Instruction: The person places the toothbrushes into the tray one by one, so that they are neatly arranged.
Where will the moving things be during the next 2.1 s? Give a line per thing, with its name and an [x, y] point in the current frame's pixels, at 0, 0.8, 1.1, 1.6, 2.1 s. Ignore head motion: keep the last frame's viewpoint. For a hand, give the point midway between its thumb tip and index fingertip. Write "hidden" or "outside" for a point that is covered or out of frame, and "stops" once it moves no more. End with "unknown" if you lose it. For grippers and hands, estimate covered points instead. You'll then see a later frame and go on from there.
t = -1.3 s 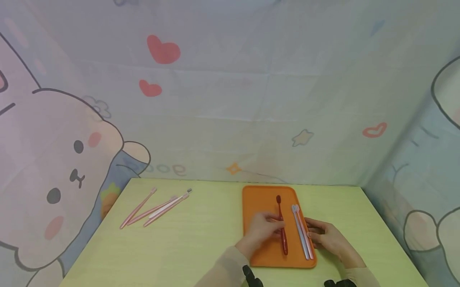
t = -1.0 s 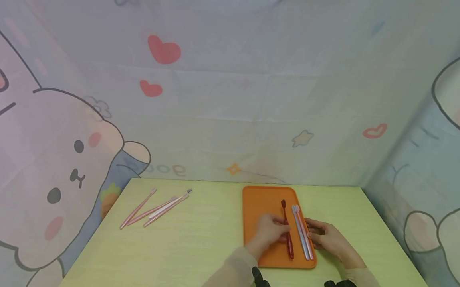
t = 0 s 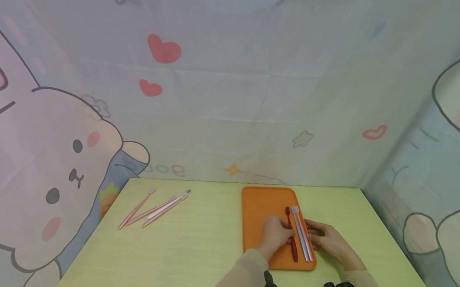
left hand: [287, 225] [287, 224] [285, 223] [269, 215] [241, 209]

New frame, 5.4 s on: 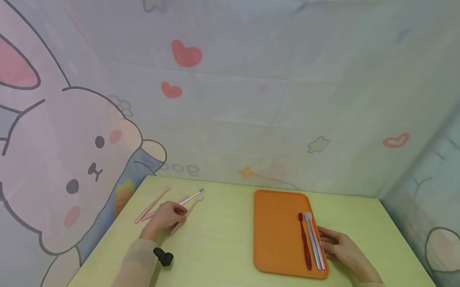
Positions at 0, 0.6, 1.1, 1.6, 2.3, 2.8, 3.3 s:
light pink toothbrush: [186, 215] [187, 215] [188, 215] [189, 216] [200, 211] [219, 214] [238, 215]
left hand: [187, 211] [188, 213] [188, 212] [191, 212] [201, 208] [219, 208] [237, 210]

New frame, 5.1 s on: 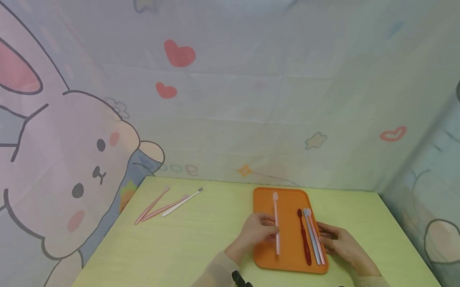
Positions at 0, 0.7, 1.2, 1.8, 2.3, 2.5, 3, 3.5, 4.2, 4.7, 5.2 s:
light pink toothbrush: [277, 223] [285, 229] [290, 233] [293, 237] stops
left hand: [273, 221] [282, 226] [287, 229] [290, 231] [290, 231] [290, 231] [291, 231] [292, 231] [290, 229] [280, 222] [265, 215]

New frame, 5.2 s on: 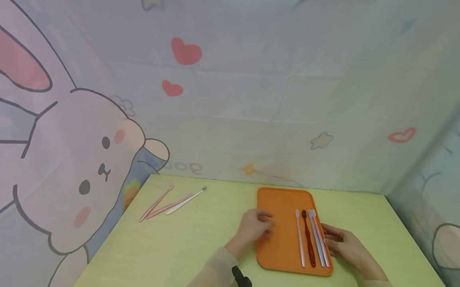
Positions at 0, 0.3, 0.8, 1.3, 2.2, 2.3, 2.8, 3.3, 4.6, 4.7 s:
left hand: [269, 215] [249, 210] [213, 206] [186, 202] [159, 195] [158, 196] [159, 200] stops

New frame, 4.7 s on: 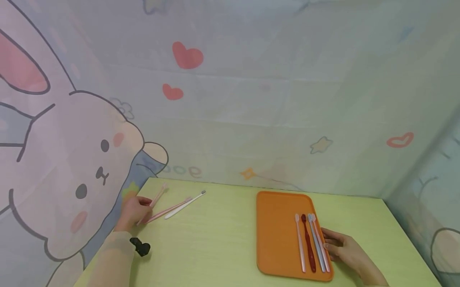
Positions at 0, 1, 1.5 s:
pink toothbrush: [152, 206] [160, 195] [174, 195]
left hand: [154, 203] [165, 190] [177, 192]

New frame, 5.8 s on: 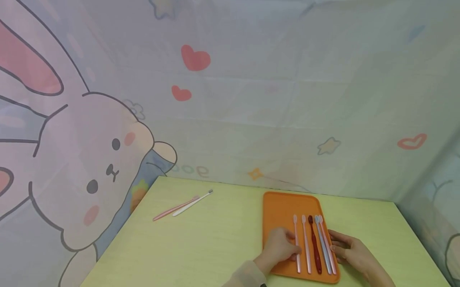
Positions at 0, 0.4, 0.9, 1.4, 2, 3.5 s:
left hand: [293, 238] [294, 239] [293, 238] [289, 232] [282, 223] [219, 208]

